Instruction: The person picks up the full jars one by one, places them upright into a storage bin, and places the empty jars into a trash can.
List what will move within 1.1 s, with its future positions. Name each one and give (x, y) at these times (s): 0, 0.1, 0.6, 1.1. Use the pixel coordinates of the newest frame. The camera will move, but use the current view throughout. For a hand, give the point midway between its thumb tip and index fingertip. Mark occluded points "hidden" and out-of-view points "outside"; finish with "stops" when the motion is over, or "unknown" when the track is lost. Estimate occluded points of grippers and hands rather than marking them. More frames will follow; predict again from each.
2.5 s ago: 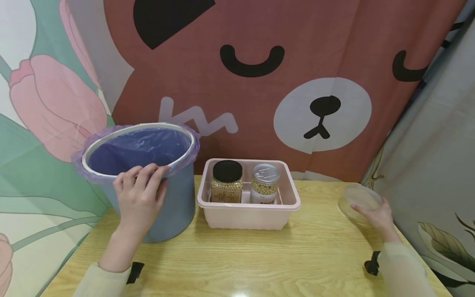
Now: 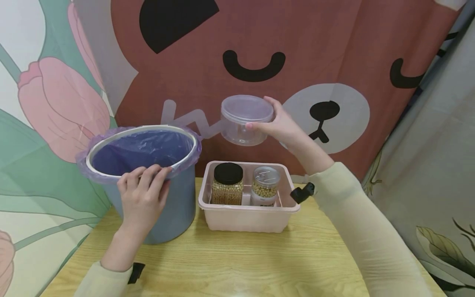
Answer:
empty clear plastic jar with lid: (246, 120) (233, 120) (185, 129) (167, 152)
right hand: (259, 110) (246, 110) (198, 120) (198, 123)

